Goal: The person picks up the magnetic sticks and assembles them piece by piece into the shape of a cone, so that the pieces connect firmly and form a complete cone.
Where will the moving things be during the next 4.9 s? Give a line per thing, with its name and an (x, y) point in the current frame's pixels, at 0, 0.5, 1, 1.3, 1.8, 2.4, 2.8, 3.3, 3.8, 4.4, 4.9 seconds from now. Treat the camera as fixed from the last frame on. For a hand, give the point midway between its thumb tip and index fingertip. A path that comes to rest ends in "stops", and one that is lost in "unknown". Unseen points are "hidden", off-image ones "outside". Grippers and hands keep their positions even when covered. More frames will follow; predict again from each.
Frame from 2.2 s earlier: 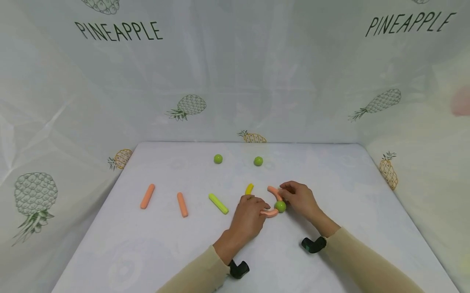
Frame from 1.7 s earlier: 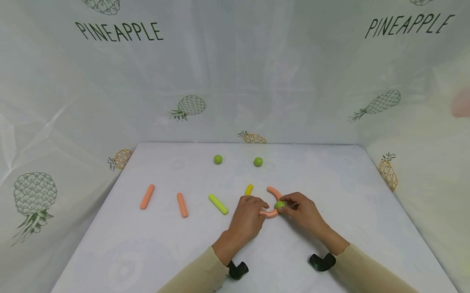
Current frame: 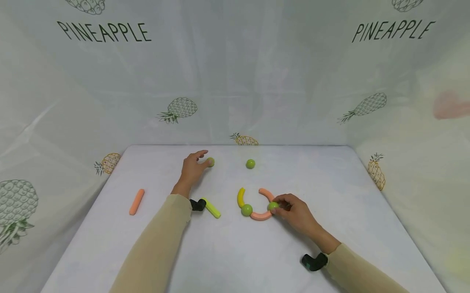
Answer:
green magnetic ball: (211, 162) (211, 162) (210, 165) (211, 164) (211, 161) (233, 167) (247, 176) (249, 181) (249, 185) (250, 186) (253, 188)
left hand: (209, 157) (212, 162) (212, 165) (211, 165) (212, 163) (234, 168) (248, 177) (251, 183) (251, 187) (253, 188) (255, 189)
right hand: (275, 209) (275, 209) (275, 209) (275, 210) (274, 209) (275, 209) (275, 209) (275, 209) (275, 209) (273, 199) (273, 201)

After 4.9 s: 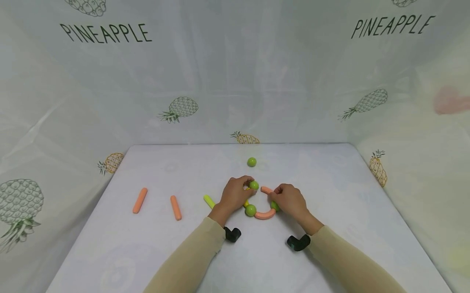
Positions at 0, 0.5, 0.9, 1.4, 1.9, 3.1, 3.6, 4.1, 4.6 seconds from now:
left hand: (256, 187) (260, 189) (261, 189) (261, 188) (255, 186) (217, 202) (218, 207) (211, 201) (212, 201)

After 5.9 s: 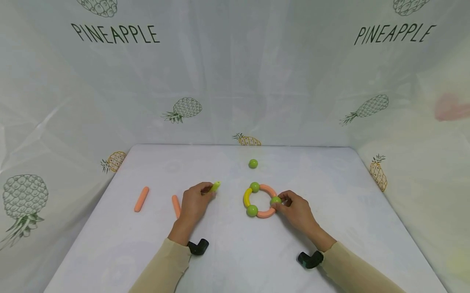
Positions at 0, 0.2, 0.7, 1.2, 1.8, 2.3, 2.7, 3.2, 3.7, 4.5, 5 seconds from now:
ring of curved magnetic sticks and balls: (261, 201) (260, 201) (256, 201) (257, 201) (256, 200) (255, 199) (253, 199) (253, 198) stops
lime straight magnetic stick: (214, 188) (217, 185) (240, 175) (249, 175) (252, 175) (255, 174) (256, 174) stops
peach straight magnetic stick: (176, 206) (176, 206) (176, 206) (176, 206) (176, 206) (176, 206) (176, 206) (177, 206) (177, 205) (180, 200) (180, 197)
left hand: (214, 191) (218, 188) (241, 178) (251, 178) (253, 178) (252, 177) (238, 177) (198, 190) (177, 206) (175, 207) (173, 201)
right hand: (278, 204) (277, 204) (273, 203) (273, 204) (271, 203) (270, 206) (267, 207) (265, 209) (262, 208) stops

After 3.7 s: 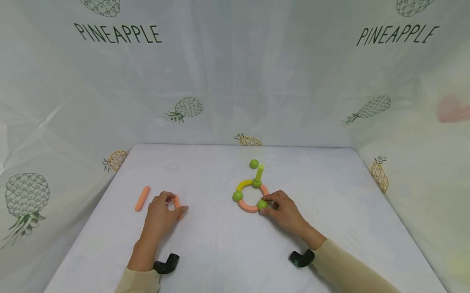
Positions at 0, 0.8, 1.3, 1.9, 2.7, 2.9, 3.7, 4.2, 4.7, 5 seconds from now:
peach straight magnetic stick: (178, 205) (181, 200) (181, 197) (183, 194) (182, 185) (182, 184) (195, 183) (215, 183) (229, 185) (231, 186)
left hand: (178, 206) (176, 207) (174, 201) (180, 199) (178, 189) (179, 188) (195, 186) (216, 186) (230, 188) (234, 190)

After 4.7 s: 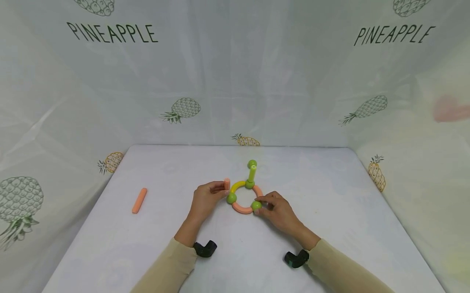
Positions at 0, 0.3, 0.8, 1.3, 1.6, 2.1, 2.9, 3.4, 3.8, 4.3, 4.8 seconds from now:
green magnetic ball: (250, 185) (250, 185) (250, 185) (250, 185) (254, 186) (254, 189) (255, 189) stops
lime straight magnetic stick: (252, 173) (252, 173) (252, 173) (253, 174) (256, 176) (257, 179) stops
peach straight magnetic stick: (227, 186) (229, 187) (231, 187) (233, 187) (234, 185) (233, 184) (233, 181) (236, 174) stops
left hand: (228, 189) (232, 190) (234, 194) (234, 193) (234, 192) (232, 193) (229, 192) (214, 188) (188, 184) (145, 190) (135, 203)
right hand: (256, 209) (256, 209) (256, 210) (256, 210) (254, 213) (262, 199) (257, 189) (260, 191) stops

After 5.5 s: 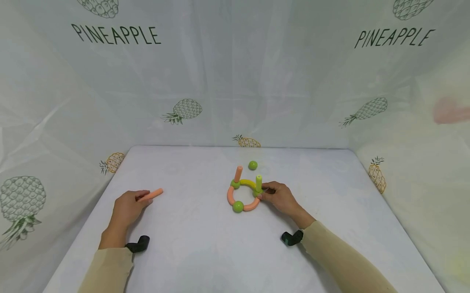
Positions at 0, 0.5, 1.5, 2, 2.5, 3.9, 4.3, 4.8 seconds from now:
green magnetic ball: (257, 193) (257, 193) (257, 193) (257, 193) (257, 193) (255, 197) (253, 199) (252, 201)
peach straight magnetic stick: (152, 195) (151, 188) (168, 183) (193, 184) (225, 192) (232, 194) (228, 191) (226, 190)
left hand: (146, 199) (147, 193) (168, 187) (193, 187) (226, 195) (235, 207) (231, 204) (229, 200)
right hand: (260, 194) (260, 194) (260, 193) (260, 193) (260, 193) (258, 198) (256, 202) (254, 203)

